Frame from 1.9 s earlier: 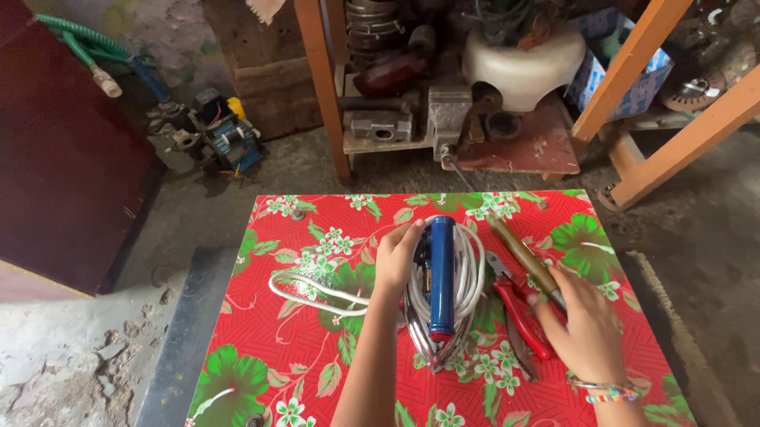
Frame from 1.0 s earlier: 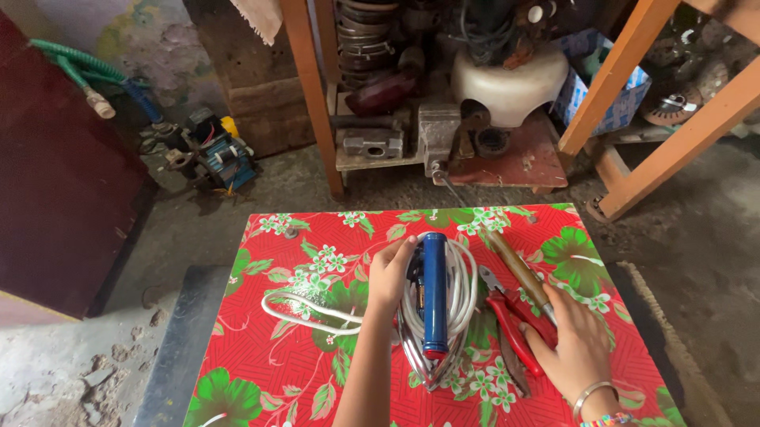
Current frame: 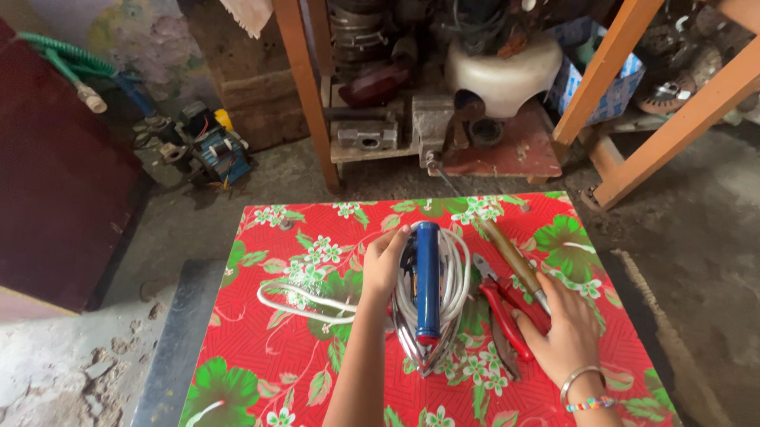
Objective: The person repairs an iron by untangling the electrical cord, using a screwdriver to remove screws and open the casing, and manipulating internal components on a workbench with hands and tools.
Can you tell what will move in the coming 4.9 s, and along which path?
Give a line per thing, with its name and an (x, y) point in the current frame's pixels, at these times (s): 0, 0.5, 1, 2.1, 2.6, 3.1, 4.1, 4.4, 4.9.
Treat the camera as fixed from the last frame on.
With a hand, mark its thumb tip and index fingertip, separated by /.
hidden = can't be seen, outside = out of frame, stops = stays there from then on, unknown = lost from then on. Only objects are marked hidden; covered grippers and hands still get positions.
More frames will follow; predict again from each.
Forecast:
white power cord with plug: (325, 308) (325, 308) (325, 308) (325, 308) (325, 308) (325, 308) (325, 308) (315, 327) (387, 257)
red-handled pliers: (505, 304) (492, 308) (505, 310) (587, 275) (554, 287) stops
wooden-handled hammer: (513, 260) (495, 265) (497, 264) (513, 296) stops
flat brown curved tool: (503, 346) (503, 346) (503, 346) (503, 346) (503, 346) (456, 339) (526, 292) stops
left hand: (404, 229)/(413, 240) (404, 231)/(412, 241) (404, 231)/(413, 241) (403, 232)/(413, 243) (402, 232)/(411, 241) (403, 234)/(412, 245) (338, 239)/(354, 233) (390, 254)/(389, 249) (398, 235)/(395, 231)
right hand: (518, 314)/(542, 271) (481, 352)/(507, 292) (506, 335)/(518, 293) (679, 319)/(638, 307) (560, 326)/(577, 328) (460, 367)/(469, 341) (426, 345)/(435, 308) (429, 342)/(433, 313) (438, 345)/(448, 304)

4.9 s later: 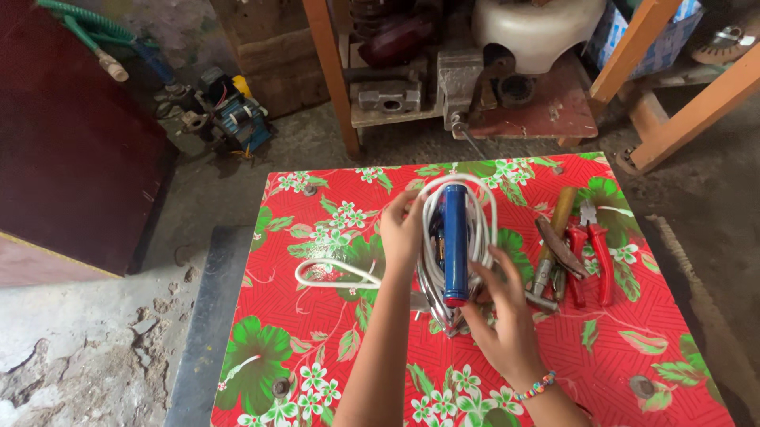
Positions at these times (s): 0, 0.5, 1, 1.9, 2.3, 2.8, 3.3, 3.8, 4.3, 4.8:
blue-handled clothes iron: (455, 255) (454, 253) (449, 253) (449, 253) (449, 253) (468, 197) (461, 192) stops
white power cord with plug: (418, 208) (374, 235) (326, 268) (287, 289) (362, 37) (384, 180) (397, 167) (397, 167) (413, 163) (419, 160)
left hand: (424, 194)/(420, 191) (348, 261)/(352, 246) (275, 305)/(272, 290) (200, 382)/(200, 377) (299, 112)/(289, 95) (423, 200)/(425, 187) (430, 207)/(429, 198) (434, 211)/(428, 177) (435, 219)/(452, 181) (430, 216)/(444, 177)
right hand: (465, 302)/(476, 261) (469, 299)/(506, 248) (462, 317)/(504, 259) (404, 378)/(391, 328) (415, 339)/(419, 301) (454, 241)/(458, 239) (548, 170)/(535, 183) (488, 169)/(489, 163) (489, 179)/(485, 168) (493, 207)/(493, 196)

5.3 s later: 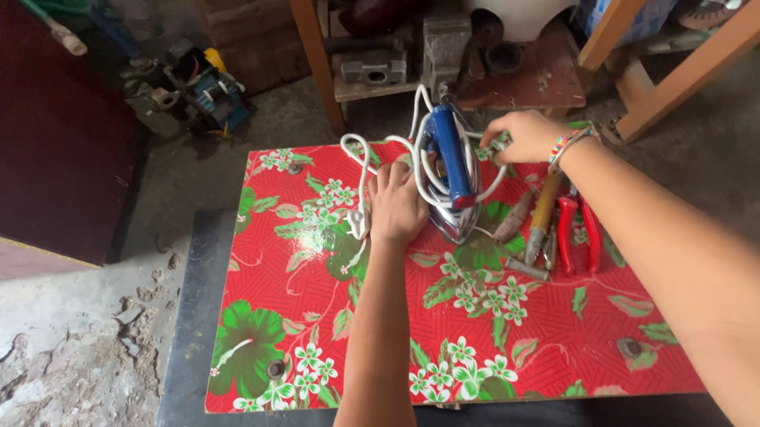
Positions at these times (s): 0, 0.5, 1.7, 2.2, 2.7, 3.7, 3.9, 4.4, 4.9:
blue-handled clothes iron: (451, 170) (451, 170) (451, 170) (451, 170) (451, 170) (451, 170) (451, 170) (451, 170) (454, 187)
white power cord with plug: (410, 140) (433, 111) hidden (464, 79) (452, 199) (403, 296) (394, 276) (399, 326) (403, 341)
left hand: (421, 191)/(429, 155) (422, 194)/(411, 152) (407, 190)/(396, 154) (347, 177)/(299, 170) (275, 216)/(287, 197) (333, 210)/(340, 205) (357, 204)/(358, 208) (377, 206)/(367, 211) (384, 202)/(377, 212)
right hand: (499, 164)/(487, 146) (483, 109)/(480, 116) unknown

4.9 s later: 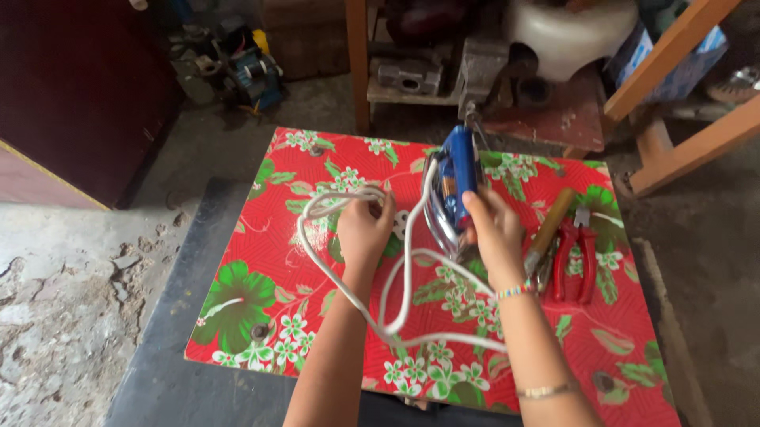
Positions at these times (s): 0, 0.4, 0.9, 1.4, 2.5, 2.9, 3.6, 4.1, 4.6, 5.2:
blue-handled clothes iron: (458, 190) (444, 200) (447, 199) (449, 199) (425, 229) stops
white power cord with plug: (386, 320) (367, 313) (352, 319) (371, 325) (370, 300) stops
left hand: (391, 194)/(383, 202) (378, 202)/(368, 203) (336, 281)/(353, 263) (368, 290)/(395, 286) (404, 224)/(393, 208) (392, 215)/(388, 207) (392, 214)/(390, 208) (397, 212)/(390, 209) (395, 213)/(389, 208) (381, 212)/(368, 181)
right hand: (467, 196)/(463, 189) (454, 231)/(453, 207) (461, 247)/(469, 217) (454, 249)/(448, 204) (432, 250)/(453, 223) (425, 252)/(444, 230) (427, 251)/(441, 240) (431, 251)/(447, 234) (432, 250)/(446, 240) (571, 230)/(574, 225)

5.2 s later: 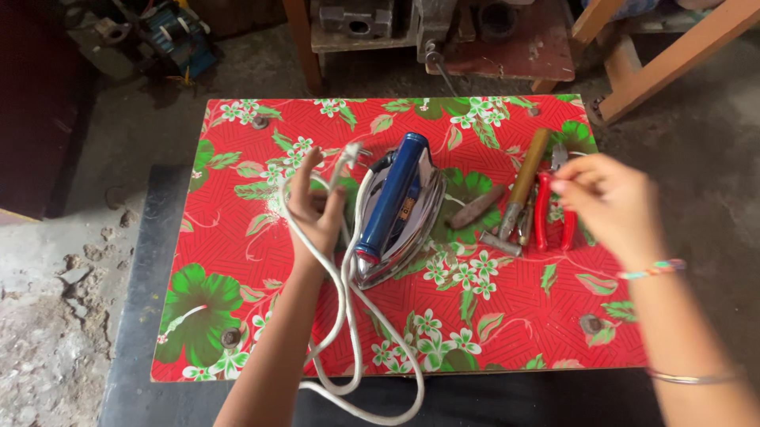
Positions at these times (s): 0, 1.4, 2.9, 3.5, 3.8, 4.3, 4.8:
blue-handled clothes iron: (397, 206) (397, 206) (411, 208) (406, 208) (400, 201) (428, 220) (428, 225)
white power cord with plug: (344, 291) (309, 194) stops
slim tester screwdriver: (526, 223) (513, 216) (462, 230) (458, 226) (443, 232) (483, 245) (476, 256)
left hand: (339, 190)/(319, 155) (385, 210)/(360, 180) (360, 230)/(398, 189) (357, 231)/(398, 187) (359, 226)/(401, 182) (377, 243)/(424, 204) (376, 240)/(421, 202)
right hand: (547, 187)/(550, 181) (512, 231)/(524, 224) (470, 239)/(474, 232) (464, 233)/(468, 235) (430, 251)/(421, 254) (494, 267)/(494, 249) (476, 266)/(481, 251)

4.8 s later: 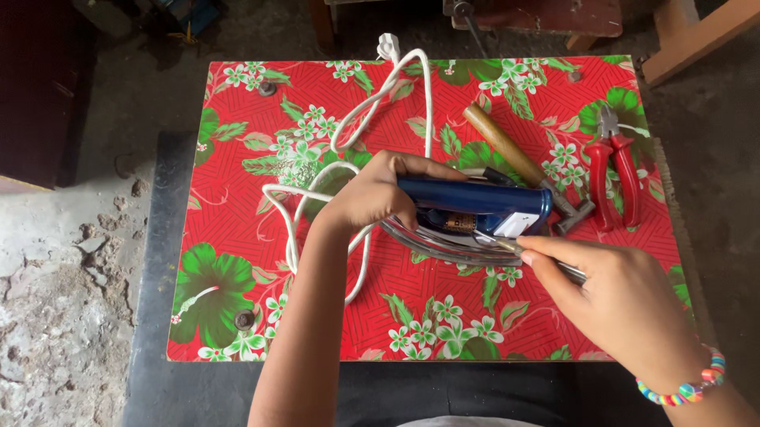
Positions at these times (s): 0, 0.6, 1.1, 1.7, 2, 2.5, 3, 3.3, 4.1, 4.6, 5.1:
blue-handled clothes iron: (465, 211) (465, 209) (461, 197) (459, 197) (460, 195) (451, 198) (455, 199) (456, 198) (457, 191) (457, 189) (463, 185)
slim tester screwdriver: (526, 253) (527, 253) (501, 237) (530, 227) (525, 213) (507, 207) (519, 221) (522, 216) (519, 222) (509, 215) (535, 211)
left hand: (406, 230)/(458, 184) (403, 222)/(449, 176) (408, 214)/(432, 171) (415, 211)/(432, 167) (415, 212)/(432, 168) (413, 212)/(435, 169) (414, 214)/(434, 172) (415, 214)/(435, 171) (411, 210)/(430, 167) stops
right hand: (524, 262)/(528, 243) (534, 264)/(531, 243) (510, 248)/(496, 232) (534, 244)/(530, 222) (536, 226)/(524, 209) (525, 213)/(517, 209) (523, 236)/(516, 223) (534, 232)/(532, 220) (526, 236)/(522, 236) (530, 241)/(530, 222) (531, 232)/(523, 210)

